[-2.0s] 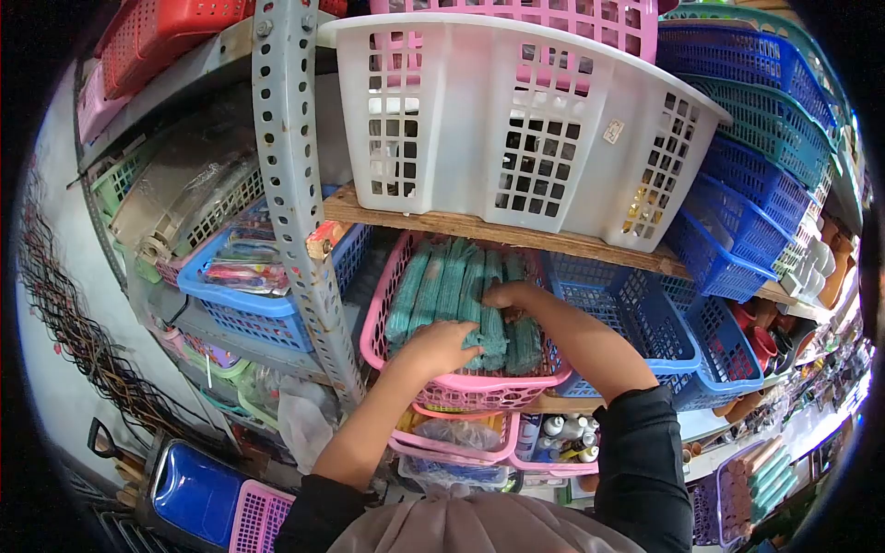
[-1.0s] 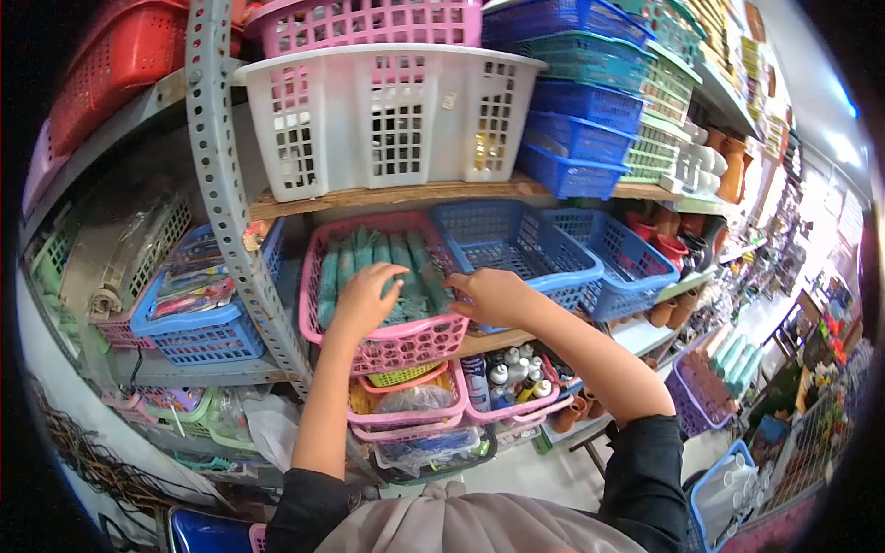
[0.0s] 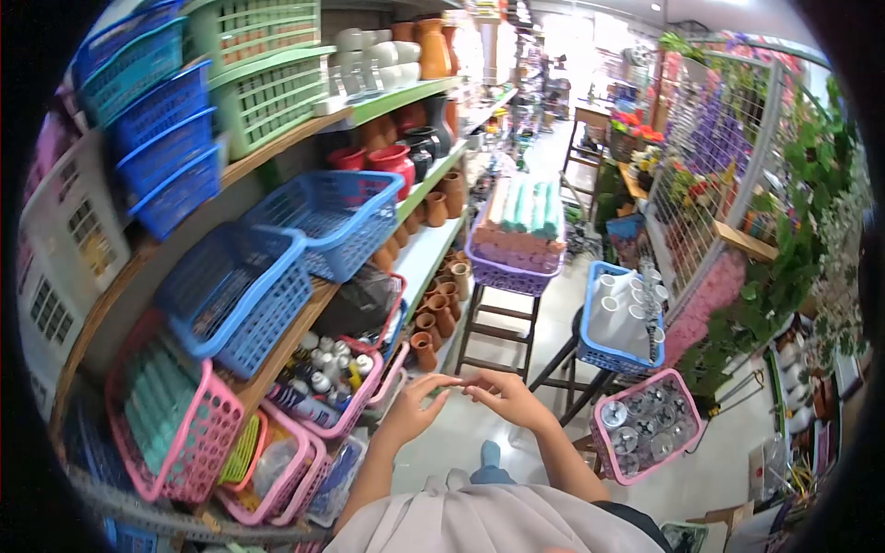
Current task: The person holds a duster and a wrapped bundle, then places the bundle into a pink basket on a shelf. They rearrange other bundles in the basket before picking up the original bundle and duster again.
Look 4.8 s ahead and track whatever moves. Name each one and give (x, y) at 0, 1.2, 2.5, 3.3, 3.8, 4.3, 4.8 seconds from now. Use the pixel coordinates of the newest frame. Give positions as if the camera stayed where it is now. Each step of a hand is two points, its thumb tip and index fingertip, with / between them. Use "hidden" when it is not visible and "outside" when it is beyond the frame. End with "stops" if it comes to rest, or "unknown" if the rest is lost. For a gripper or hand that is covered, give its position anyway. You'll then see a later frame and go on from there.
teal wrapped bundle: (552, 210) (552, 210) (584, 203) (595, 241) (590, 254) (594, 262) (586, 268)
gray fluffy duster: (653, 304) (653, 304) (653, 304) (649, 298) (654, 301) (641, 278) (577, 304)
left hand: (448, 394)/(455, 381) (533, 225)/(536, 221) (538, 202)/(542, 193) (603, 254)/(601, 258) (584, 252)/(594, 264) (586, 255)/(596, 265) (578, 259)/(584, 263)
right hand: (470, 391)/(464, 383) (568, 244)/(567, 247) (582, 213)/(581, 214) (653, 305)/(662, 308) (651, 326)/(659, 329) (626, 314)/(627, 322) (619, 324)/(629, 319)

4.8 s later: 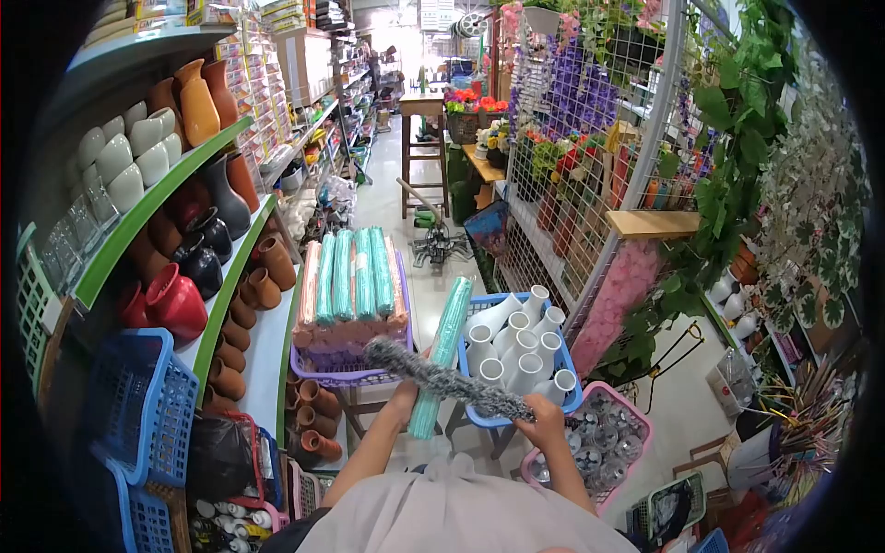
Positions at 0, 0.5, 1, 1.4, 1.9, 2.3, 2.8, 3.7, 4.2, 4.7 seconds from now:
teal wrapped bundle: (441, 358) (428, 383) (410, 372) (388, 369) (396, 373) (393, 376) (398, 371) (410, 371) (398, 380) (402, 376)
gray fluffy duster: (449, 382) (492, 345) (443, 391) (429, 424) (463, 345) (456, 351) (435, 397) (440, 408) (462, 348) (433, 404)
left hand: (424, 358)/(436, 349) (424, 375)/(431, 360) (406, 377)/(421, 371) (375, 377)/(393, 369) (384, 376)/(402, 366) (380, 379)/(404, 388) (383, 372)/(405, 378) (396, 371)/(419, 383) (389, 376)/(404, 369) (394, 375)/(409, 367)
right hand: (510, 416)/(522, 401) (517, 414)/(530, 404) (505, 425)/(517, 407) (496, 424)/(503, 410) (497, 412)/(507, 399) (496, 414)/(504, 402) (499, 414)/(511, 408) (511, 419)/(518, 410) (503, 414)/(510, 406) (504, 421)/(510, 409)

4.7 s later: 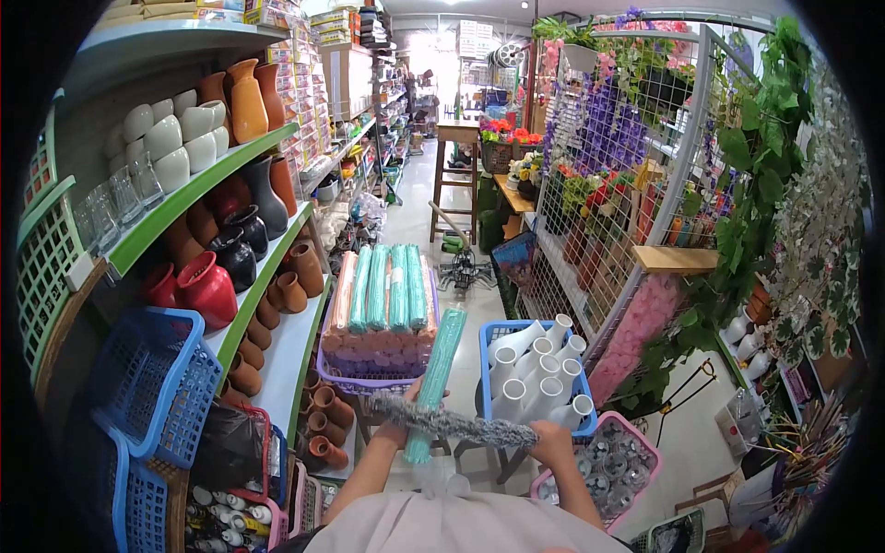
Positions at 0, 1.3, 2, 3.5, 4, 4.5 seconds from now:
teal wrapped bundle: (436, 383) (449, 394) (461, 388) (384, 395) (369, 396) (289, 514)
gray fluffy duster: (452, 420) (522, 350) (554, 339) (559, 337) (567, 362) (567, 362)
left hand: (425, 384)/(438, 378) (440, 400)/(444, 384) (454, 393)/(458, 381) (386, 411)/(376, 386) (372, 413)/(357, 385) (296, 535)/(273, 503)
right hand: (524, 437)/(530, 426) (539, 418)/(547, 416) (566, 386)/(580, 385) (567, 368)/(582, 360) (477, 361)/(481, 341) (311, 523)/(289, 497)

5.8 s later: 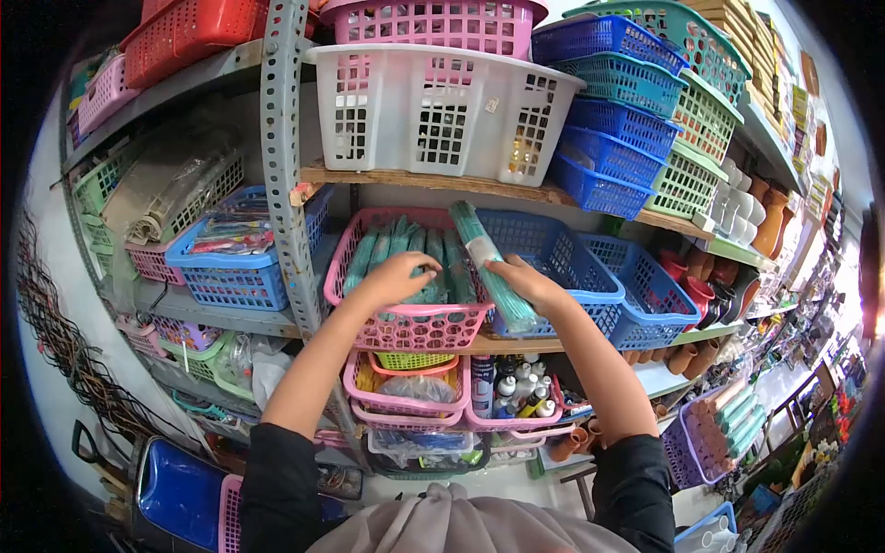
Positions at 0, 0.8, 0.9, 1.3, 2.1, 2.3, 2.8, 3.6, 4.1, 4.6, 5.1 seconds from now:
teal wrapped bundle: (491, 265) (458, 244) (456, 246) (452, 260) (446, 272) (446, 268) (430, 274) (443, 270) (447, 272) (440, 271) (440, 271)
left hand: (431, 276)/(435, 269) (419, 258)/(439, 252) (418, 264)/(435, 260) (421, 263)/(425, 258) (421, 266)/(422, 259) (428, 270)/(435, 262) (420, 267)/(434, 258) (443, 284)/(433, 257) (445, 294)/(443, 267) (445, 292)/(436, 266) (549, 306)/(564, 280)
right hand: (487, 261)/(495, 266) (449, 248)/(446, 249) (444, 248)/(441, 250) (437, 261)/(436, 246) (444, 262)/(450, 267) (429, 238)/(443, 240) (418, 255)/(427, 248) (440, 261)/(440, 251) (450, 292)/(445, 272) (467, 280)/(468, 276) (600, 415)/(596, 399)

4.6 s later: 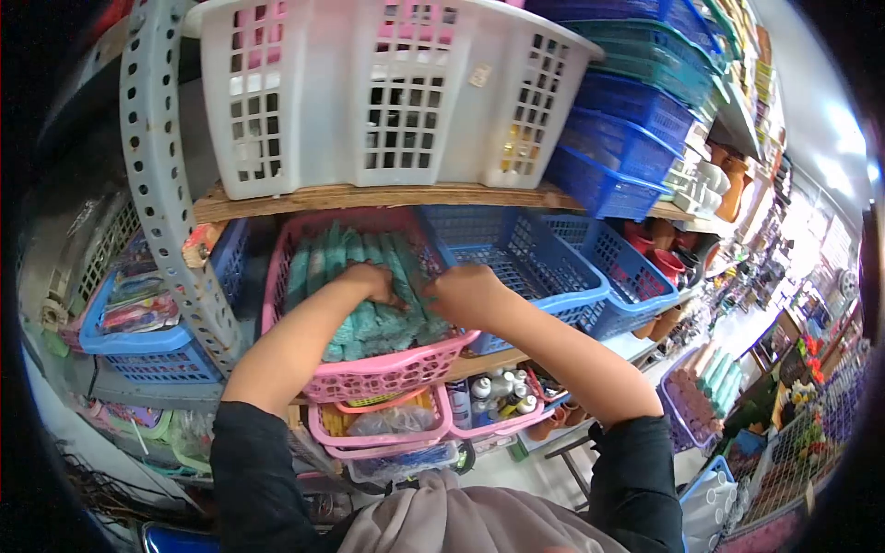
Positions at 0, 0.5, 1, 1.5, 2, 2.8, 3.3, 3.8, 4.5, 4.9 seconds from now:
gray fluffy duster: hidden (732, 515) (732, 515) (732, 515) (732, 515) (732, 515) (732, 515) (732, 515) (739, 504) (752, 499)
teal wrapped bundle: hidden (726, 385) (726, 385) (726, 385) (726, 385) (729, 382) (732, 386) (744, 390) (740, 435) (733, 449)
left hand: (406, 314)/(387, 280) (558, 341)/(573, 306) (678, 494)/(685, 482) (702, 445)/(706, 441) (718, 390)/(722, 385) (705, 398)/(717, 384) (705, 397)/(717, 383) (734, 396)/(732, 394) (728, 449)/(729, 447) (723, 453)/(722, 463)
right hand: (438, 306)/(436, 299) (620, 441)/(612, 422) (677, 507)/(674, 496) (703, 467)/(700, 465) (724, 405)/(725, 406) (714, 397)/(723, 406) (728, 397)/(727, 406) (724, 417)/(727, 417) (733, 520)/(737, 528) (735, 522)/(739, 528)

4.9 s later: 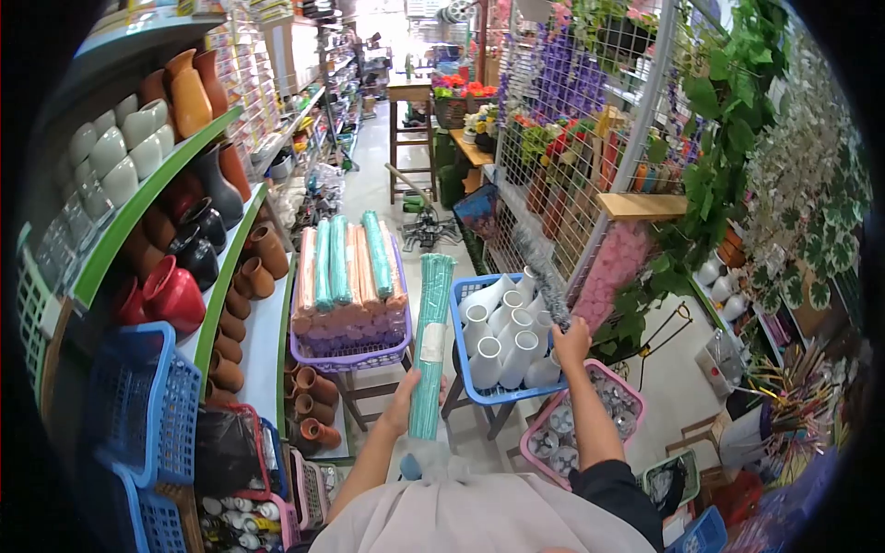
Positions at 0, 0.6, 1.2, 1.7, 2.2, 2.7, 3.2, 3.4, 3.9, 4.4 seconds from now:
gray fluffy duster: (542, 276) (543, 348) (499, 367) (497, 381) (464, 439) (509, 368) (490, 392) (465, 436) (514, 364) (482, 416)
teal wrapped bundle: (431, 344) (435, 370) (462, 391) (459, 393) (458, 386) (454, 394) (450, 387) (452, 380) (456, 396) (453, 385)
left hand: (422, 374)/(438, 370) (425, 388)/(449, 389) (441, 402)/(464, 417) (441, 406)/(464, 404) (436, 407)/(449, 390) (431, 405)/(444, 388) (428, 400)/(454, 407) (427, 398)/(453, 401) (432, 404)/(447, 385) (434, 403)/(439, 379)
right hand: (554, 328)/(569, 322) (540, 418)/(545, 413) (532, 434)/(545, 420) (540, 439)/(551, 420) (536, 447)/(543, 431) (540, 432)/(550, 421) (535, 441)/(544, 425) (532, 454)/(536, 436) (545, 435)/(554, 419) (541, 437)/(544, 423)

